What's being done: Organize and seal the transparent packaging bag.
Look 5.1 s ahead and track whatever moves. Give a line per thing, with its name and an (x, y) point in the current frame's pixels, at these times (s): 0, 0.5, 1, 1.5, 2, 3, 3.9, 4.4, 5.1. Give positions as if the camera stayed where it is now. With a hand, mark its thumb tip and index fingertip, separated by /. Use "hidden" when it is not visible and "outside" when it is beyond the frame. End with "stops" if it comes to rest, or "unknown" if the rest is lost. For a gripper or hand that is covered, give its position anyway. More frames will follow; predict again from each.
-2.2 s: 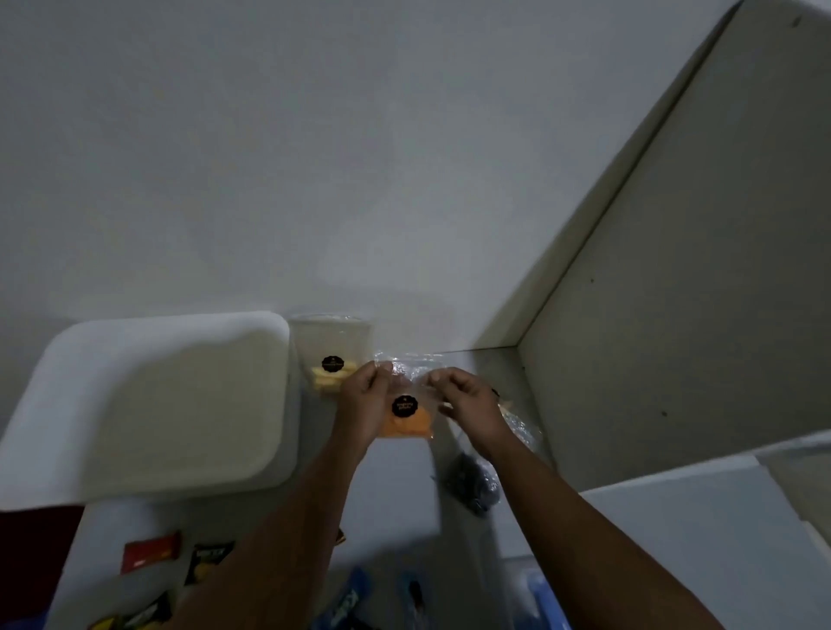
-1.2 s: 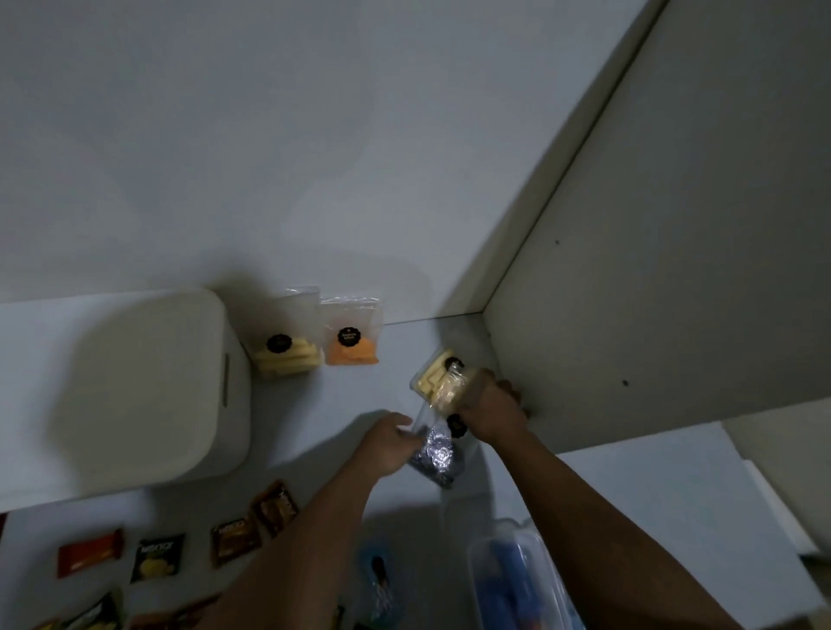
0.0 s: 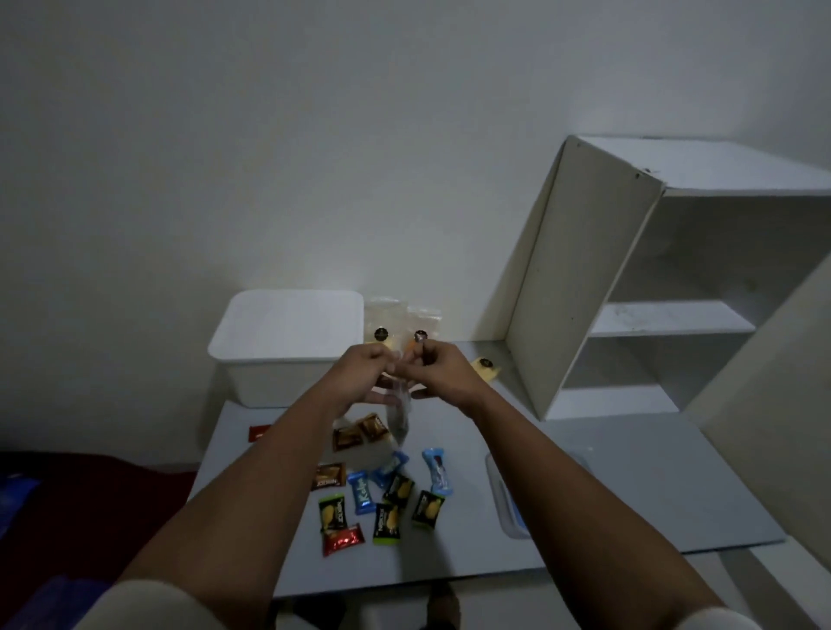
clear bag of dark snacks: (400, 409) (387, 429) (400, 408) (398, 402) (405, 397) (407, 386) (417, 387) (412, 396) (407, 417)
left hand: (392, 362)/(398, 375) (381, 393)/(369, 414) (377, 347)/(385, 348) (381, 337)/(387, 348) (391, 337)/(393, 352) (389, 328)/(398, 338) (397, 328)/(408, 341) (396, 333)/(412, 350) (402, 351)/(415, 372)
right hand: (392, 367)/(406, 369) (430, 385)/(414, 384) (417, 360)/(400, 367) (411, 349)/(413, 351) (418, 345)/(418, 351) (429, 330)/(434, 337) (436, 335)/(437, 343) (430, 342)/(431, 351) (422, 360)/(426, 371)

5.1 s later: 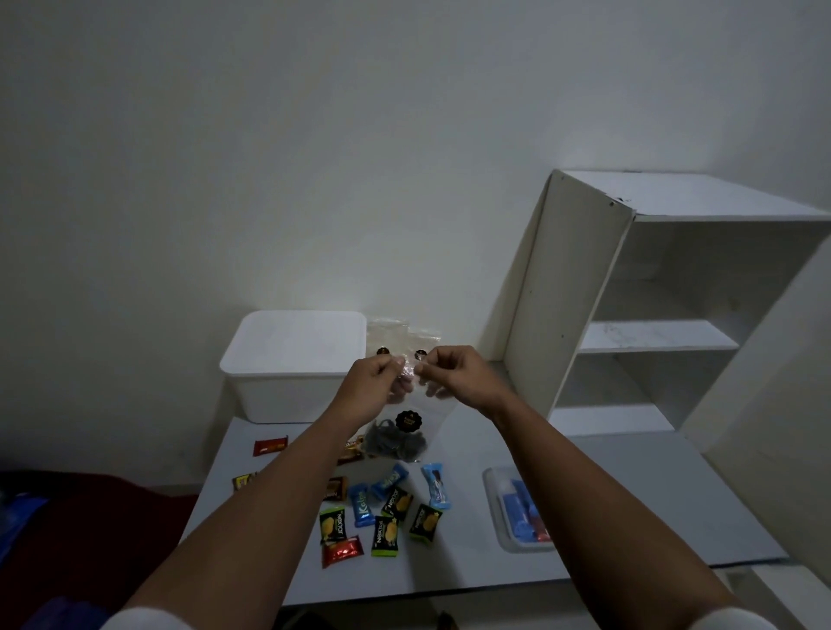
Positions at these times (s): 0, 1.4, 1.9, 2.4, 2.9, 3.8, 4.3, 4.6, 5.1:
clear bag of dark snacks: (404, 418) (402, 396) (402, 400) (419, 391) (458, 355) (445, 346) stops
clear bag of short yellow snacks: (474, 394) (474, 394) (474, 394) (474, 394) (474, 394) (480, 391) (481, 401) (442, 393) (404, 403)
left hand: (399, 358)/(411, 378) (395, 354)/(400, 375) (394, 369)/(399, 383) (410, 383)/(408, 374) (449, 360)/(446, 364) (459, 390)/(448, 382) (441, 408)/(443, 406) (434, 393)/(436, 397) (395, 382)/(400, 394)
right hand: (417, 367)/(421, 376) (410, 370)/(407, 367) (406, 376)/(406, 375) (443, 366)/(436, 369) (464, 371)/(460, 373) (471, 381)/(505, 373) (485, 399)/(490, 393) (437, 394)/(446, 393) (411, 381)/(403, 389)

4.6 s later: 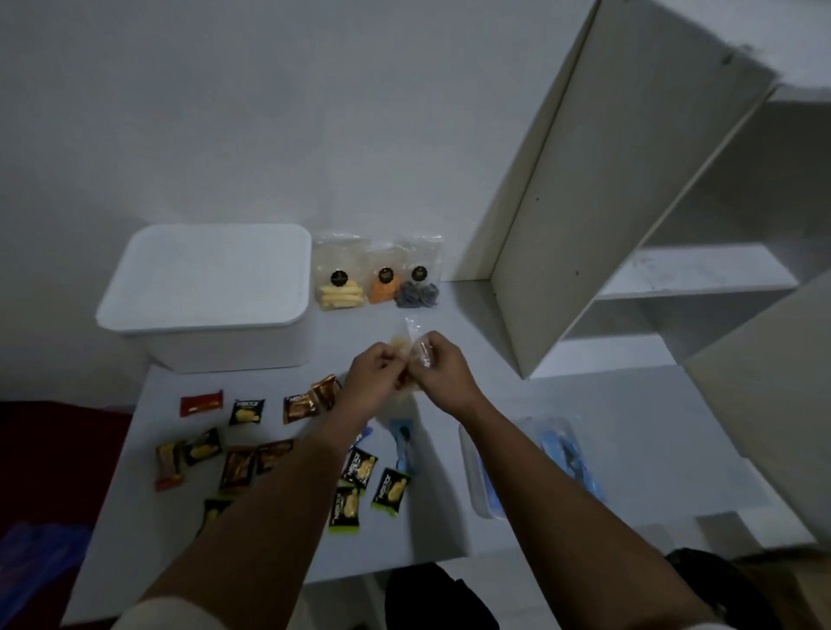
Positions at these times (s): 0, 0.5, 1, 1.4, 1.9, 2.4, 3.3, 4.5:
clear bag of short yellow snacks: (412, 351) (350, 410) (335, 422) (349, 418) (330, 451) (334, 446) (330, 441) (353, 440)
left hand: (400, 360)/(402, 365) (331, 387)/(341, 405) (314, 413)/(314, 446) (330, 424)/(325, 463) (311, 382)/(330, 393) (301, 377)/(319, 403) (315, 380)/(327, 391) (330, 385)/(352, 395)
right hand: (403, 366)/(415, 362) (356, 389)/(342, 404) (345, 410)/(353, 429) (374, 390)/(354, 382) (337, 389)/(348, 403) (348, 391)/(353, 400) (363, 389)/(365, 396) (377, 388)/(379, 396)

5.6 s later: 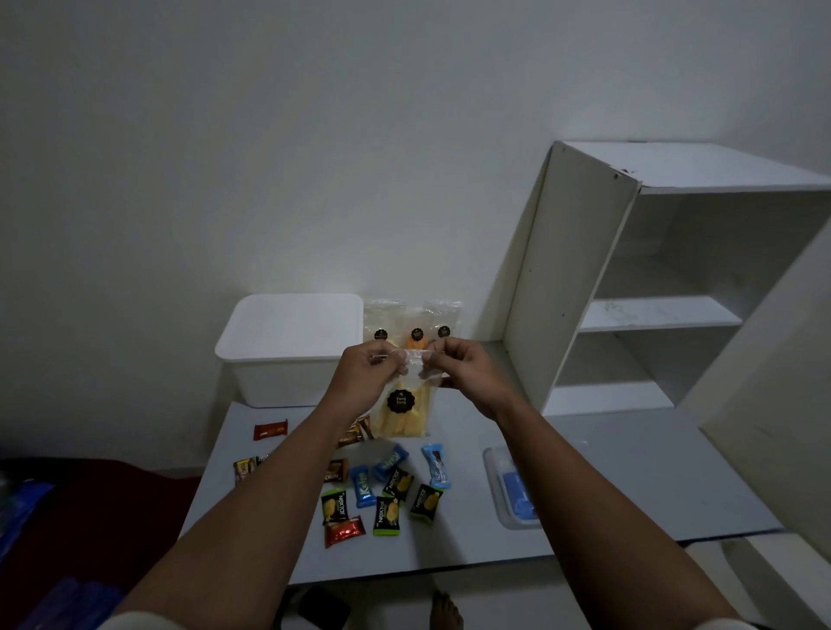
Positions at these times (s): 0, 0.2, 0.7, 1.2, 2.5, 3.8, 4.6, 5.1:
clear bag of short yellow snacks: (403, 397) (402, 396) (400, 399) (400, 399) (398, 403) (391, 372) (419, 365) (452, 381)
left hand: (401, 354)/(405, 364) (404, 354)/(407, 363) (394, 354)/(400, 363) (398, 355)/(404, 361) (387, 352)/(391, 368) (390, 328)/(387, 351) (414, 350)/(419, 367) (444, 362)/(449, 366)
right hand: (424, 357)/(427, 364) (416, 359)/(415, 365) (413, 358)/(413, 365) (414, 359)/(414, 368) (405, 368)/(398, 363) (403, 348)/(403, 353) (423, 363)/(423, 371) (479, 350)/(473, 357)

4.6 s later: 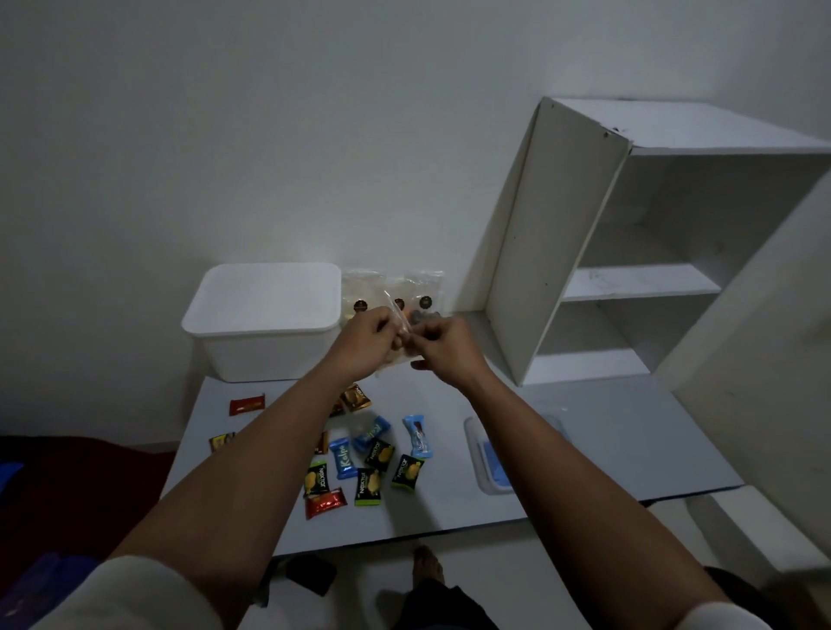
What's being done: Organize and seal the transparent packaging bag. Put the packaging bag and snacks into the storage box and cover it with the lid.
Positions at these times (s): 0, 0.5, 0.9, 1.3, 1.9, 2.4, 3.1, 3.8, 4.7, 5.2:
clear bag of short yellow snacks: (400, 338) (435, 352) (454, 341) (460, 305) stops
white plastic box lid: (266, 297) (266, 297) (266, 297) (266, 297) (266, 297) (270, 300) (287, 259) (435, 364) stops
left hand: (395, 322)/(400, 340) (426, 334)/(432, 338) (443, 339)/(443, 338) (463, 311)/(442, 302) (374, 284)/(374, 281) (213, 294)/(197, 290) (202, 256)/(211, 261) (389, 362)/(381, 357) (388, 342)/(364, 335) (374, 312)/(349, 309)
right hand: (404, 335)/(404, 344) (462, 322)/(457, 329) (466, 347)/(462, 343) (468, 305)/(467, 307) (419, 316)/(417, 312) (326, 300)/(334, 303) (355, 253)/(359, 250) (498, 371)/(494, 369) (451, 345)/(449, 337) (384, 309)/(392, 305)

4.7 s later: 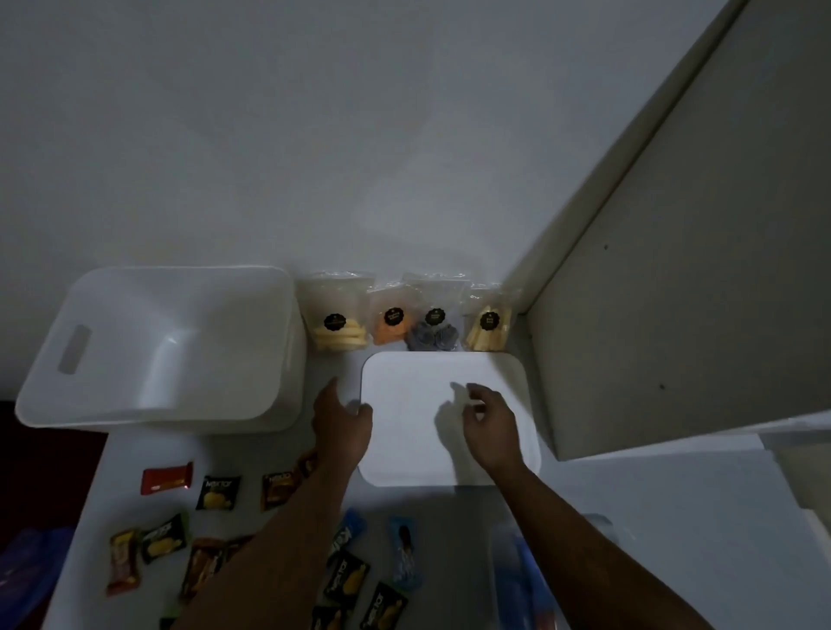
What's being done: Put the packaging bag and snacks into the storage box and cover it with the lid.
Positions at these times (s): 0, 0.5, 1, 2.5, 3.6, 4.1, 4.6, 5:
clear bag of orange snacks: (393, 316) (392, 316) (387, 321) (214, 328) hidden (227, 337) stops
clear bag of dark snacks: (435, 317) (435, 317) (435, 317) (435, 317) (435, 317) (435, 317) (459, 313) (429, 303)
clear bag of short yellow snacks: (488, 322) (488, 322) (488, 322) (488, 322) (488, 322) (488, 322) (503, 320) (477, 299)
clear bag of long yellow sticks: (336, 320) (336, 317) (349, 315) (147, 332) (170, 336) stops
left hand: (371, 400)/(338, 377) (354, 334)/(320, 321) (337, 320)/(316, 323) (120, 335)/(133, 333) (187, 309)/(202, 300) (403, 327)/(391, 304) (451, 313)/(437, 299) (407, 288)/(410, 296)
right hand: (469, 411)/(467, 390) (369, 339)/(383, 323) (397, 314)/(401, 315) (230, 329)/(222, 332) (253, 306)/(246, 309) (497, 346)/(488, 339) (493, 316)/(507, 318) (478, 313)/(488, 310)

